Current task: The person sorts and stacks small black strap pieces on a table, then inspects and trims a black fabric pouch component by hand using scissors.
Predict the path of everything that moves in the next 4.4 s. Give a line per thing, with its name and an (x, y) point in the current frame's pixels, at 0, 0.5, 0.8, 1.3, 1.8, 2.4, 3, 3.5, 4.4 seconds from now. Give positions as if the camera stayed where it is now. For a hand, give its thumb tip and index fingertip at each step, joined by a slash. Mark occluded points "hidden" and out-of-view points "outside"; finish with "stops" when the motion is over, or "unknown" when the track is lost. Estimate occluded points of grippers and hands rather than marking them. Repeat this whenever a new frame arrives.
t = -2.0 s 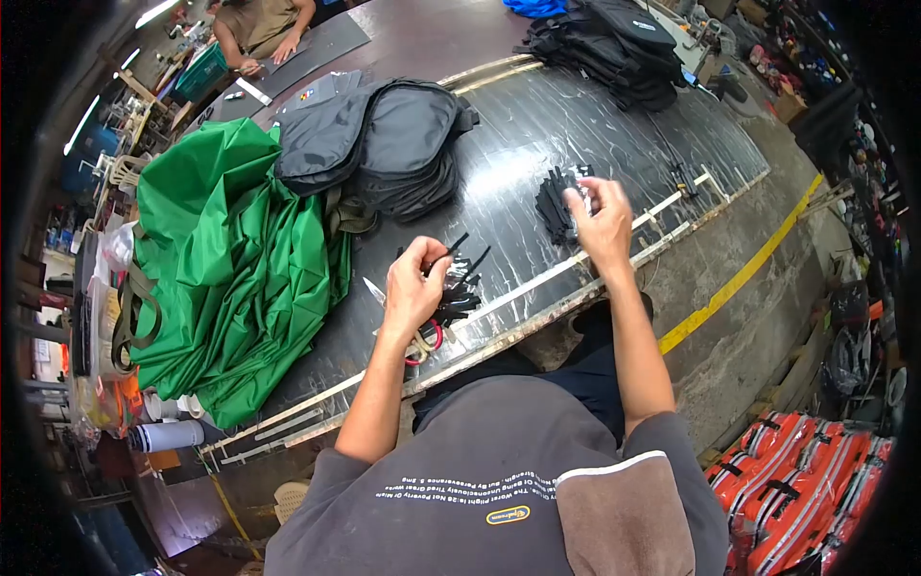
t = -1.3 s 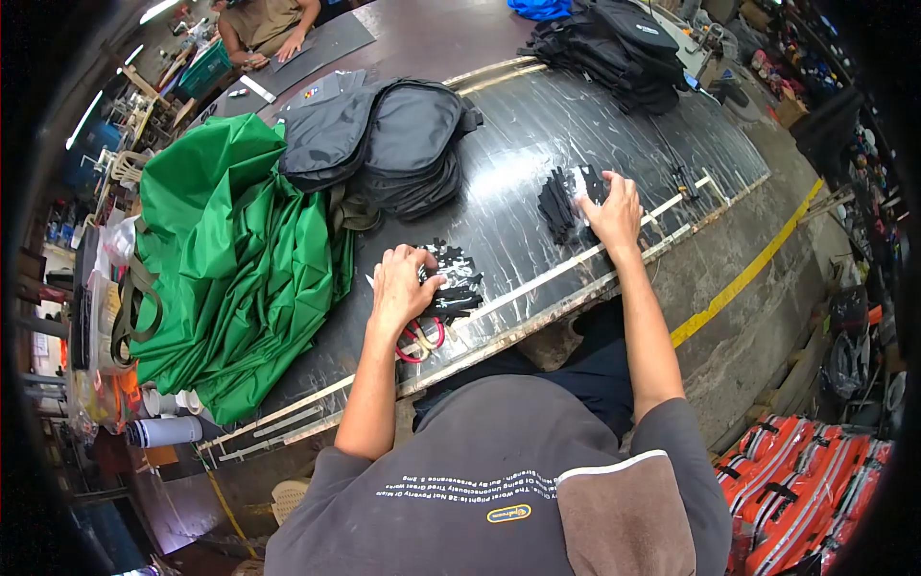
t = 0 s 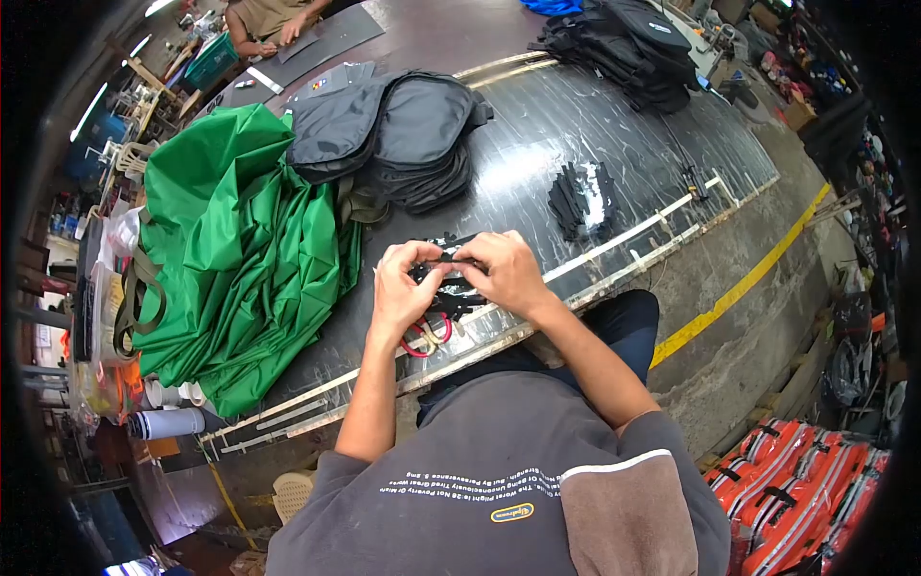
clear plastic piece with black edging: (446, 259) (483, 251) (478, 266) (486, 270) (508, 270) (594, 178) hidden hidden hidden
clear plastic piece with black edging: hidden hidden hidden hidden hidden hidden (499, 269) (516, 257) hidden
left hand: (440, 268)/(435, 253) (468, 260)/(471, 259) (454, 244)/(461, 249) (463, 247)/(470, 260) (478, 249)/(482, 262) (454, 258)/(463, 269) (472, 254)/(478, 265) (490, 249)/(499, 251) (463, 278)/(453, 275)
right hand: (459, 271)/(462, 256) (491, 244)/(492, 238) (498, 249)/(500, 235) (512, 274)/(508, 263) (526, 250)/(526, 236) (598, 151)/(595, 150) (534, 219)/(551, 171) (531, 246)/(524, 240) (541, 237)/(550, 223)

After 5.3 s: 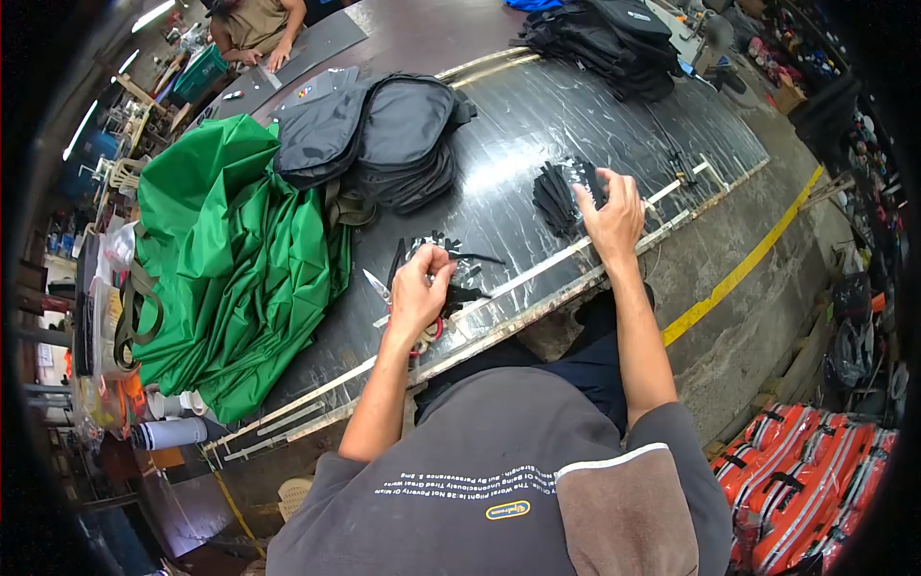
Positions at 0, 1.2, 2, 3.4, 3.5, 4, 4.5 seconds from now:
clear plastic piece with black edging: hidden (440, 254) (528, 199) hidden hidden hidden hidden
clear plastic piece with black edging: hidden hidden hidden (473, 241) (514, 194) (572, 191) hidden
left hand: (446, 265)/(443, 264) (434, 259)/(431, 253) (462, 253)/(462, 249) (446, 237)/(444, 231) (447, 250)/(443, 236) (434, 288)/(431, 263) (432, 283)/(431, 267)
right hand: (580, 186)/(601, 174) (563, 189)/(580, 165) (549, 190)/(544, 188) (493, 240)/(490, 230) (533, 200)/(530, 194) (587, 185)/(594, 177) (533, 202)/(554, 161)

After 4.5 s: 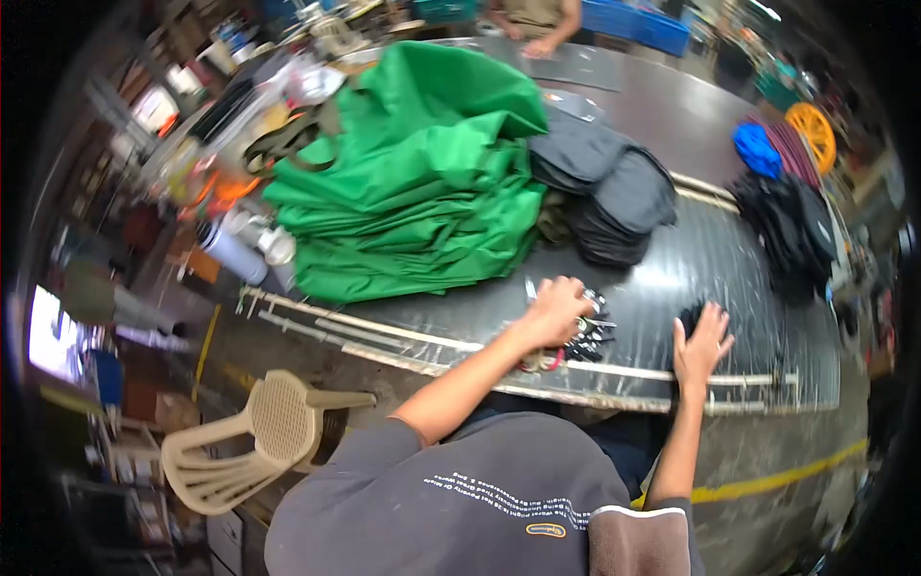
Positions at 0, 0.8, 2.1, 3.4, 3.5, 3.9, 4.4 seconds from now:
stack of black-edged clear plastic pieces: (695, 323) (695, 323) (695, 323) (704, 336) (698, 334) (679, 346) (682, 350)
left hand: (576, 327)/(585, 315) (500, 282)/(497, 255) (599, 296)/(602, 279) (627, 331)/(651, 313) (630, 367)/(658, 339) (636, 377)/(650, 351) (651, 381)/(659, 348)
right hand: (679, 323)/(712, 304) (522, 284)/(525, 264) (725, 330)/(740, 323) (706, 320)/(727, 338) (696, 321)/(718, 333) (672, 339)/(698, 344) (682, 349)/(702, 352)

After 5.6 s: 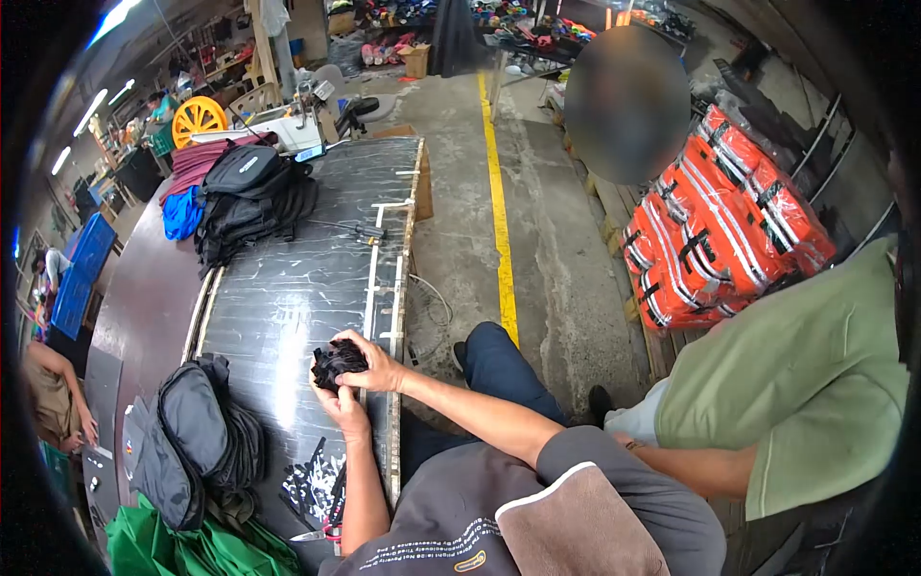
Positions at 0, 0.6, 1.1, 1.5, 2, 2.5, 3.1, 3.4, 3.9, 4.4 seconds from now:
stack of black-edged clear plastic pieces: (338, 363) (337, 371) (336, 369) (335, 371) (317, 376) (318, 367) (273, 334) stops
clear plastic piece with black edging: hidden hidden hidden hidden hidden hidden hidden hidden (313, 471) (318, 411)
left hand: (343, 382)/(316, 359) (342, 385)/(297, 362) (345, 377)/(314, 366) (337, 376)/(326, 368) (314, 386)/(312, 365) (332, 403)/(297, 395) (326, 513)/(298, 519) (320, 507)/(297, 509) (298, 502)/(294, 504) (281, 483)/(276, 487)
right hand: (337, 386)/(330, 344) (336, 391)/(338, 328) (334, 392)/(337, 340) (332, 381)/(338, 345) (326, 393)/(322, 340) (323, 365)/(322, 339) (279, 352)/(276, 332) (330, 454)/(319, 442) (339, 453)/(328, 444) (322, 400)/(323, 385)

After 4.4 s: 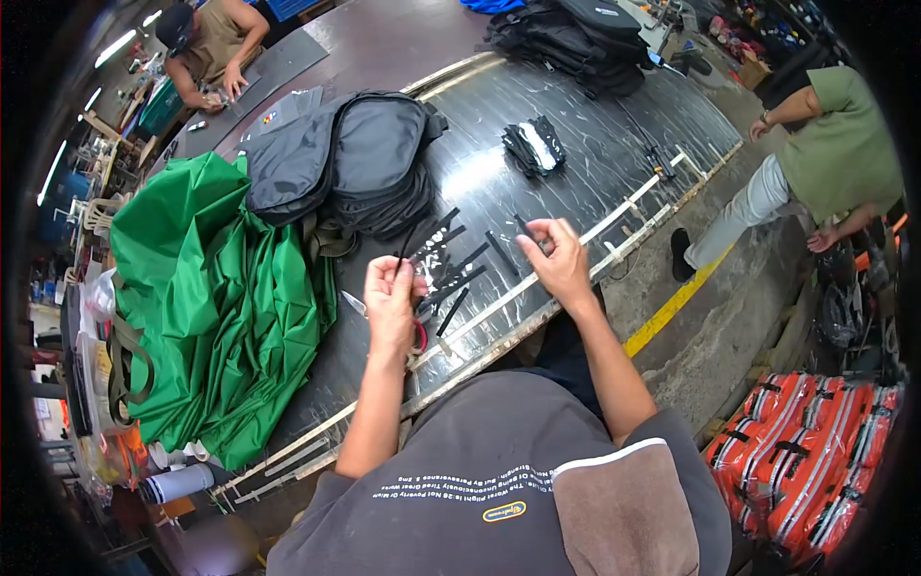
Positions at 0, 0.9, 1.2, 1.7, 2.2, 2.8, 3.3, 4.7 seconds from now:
clear plastic piece with black edging: (422, 245) (456, 283) (460, 302) (514, 242) hidden hidden hidden hidden
clear plastic piece with black edging: hidden hidden hidden hidden (492, 240) (512, 241) hidden hidden
left hand: (407, 263)/(398, 261) (434, 280)/(440, 274) (431, 276)/(440, 283) (394, 270)/(404, 273) (413, 247)/(423, 247) (432, 275)/(419, 267) (436, 271)/(421, 266) (435, 241)/(428, 241)
right hand: (523, 239)/(534, 229) (477, 278)/(477, 256) (490, 293)/(489, 288) (523, 229)/(527, 223) (509, 234)/(511, 231) (515, 246)/(520, 234) (458, 278)/(458, 266) (476, 258)/(475, 247)

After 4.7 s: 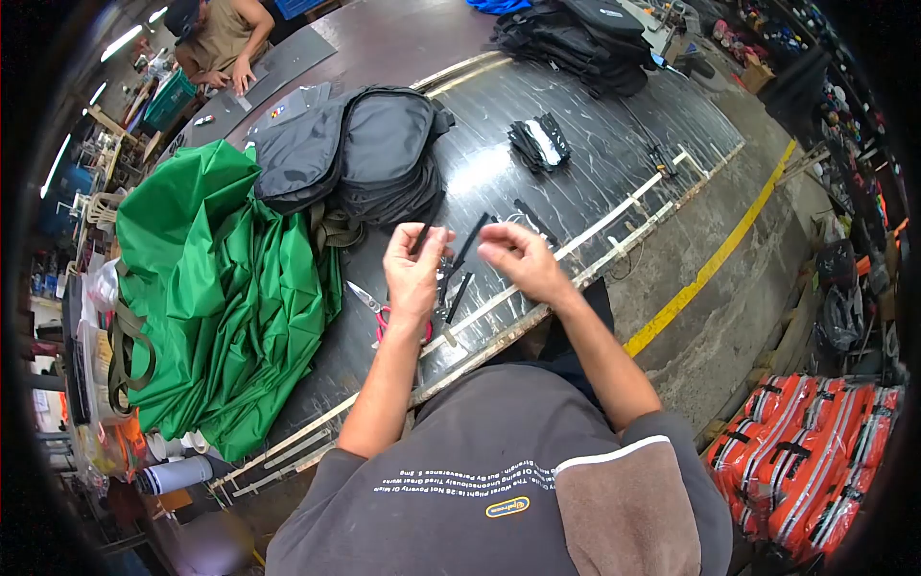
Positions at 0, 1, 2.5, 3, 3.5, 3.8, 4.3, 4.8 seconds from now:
loose bunch of black-edged clear plastic pieces: (445, 282) (445, 282) (453, 257) (447, 271) (436, 265) (418, 266) (432, 265) (446, 278)
clear plastic piece with black edging: hidden hidden hidden hidden (452, 251) (504, 210) (523, 227) (524, 228)
left hand: (443, 229)/(435, 230) (439, 268)/(428, 275) (444, 260)/(449, 260) (449, 262)/(452, 258) (433, 257)/(432, 254) (417, 260)/(409, 247) (442, 278)/(422, 245) (430, 261)/(445, 257)
right hand: (483, 247)/(481, 237) (478, 270)/(490, 251) (460, 270)/(453, 258) (458, 281)/(449, 281) (460, 277)/(464, 262) (524, 212)/(523, 212) (539, 214)/(554, 212) (477, 260)/(483, 253)

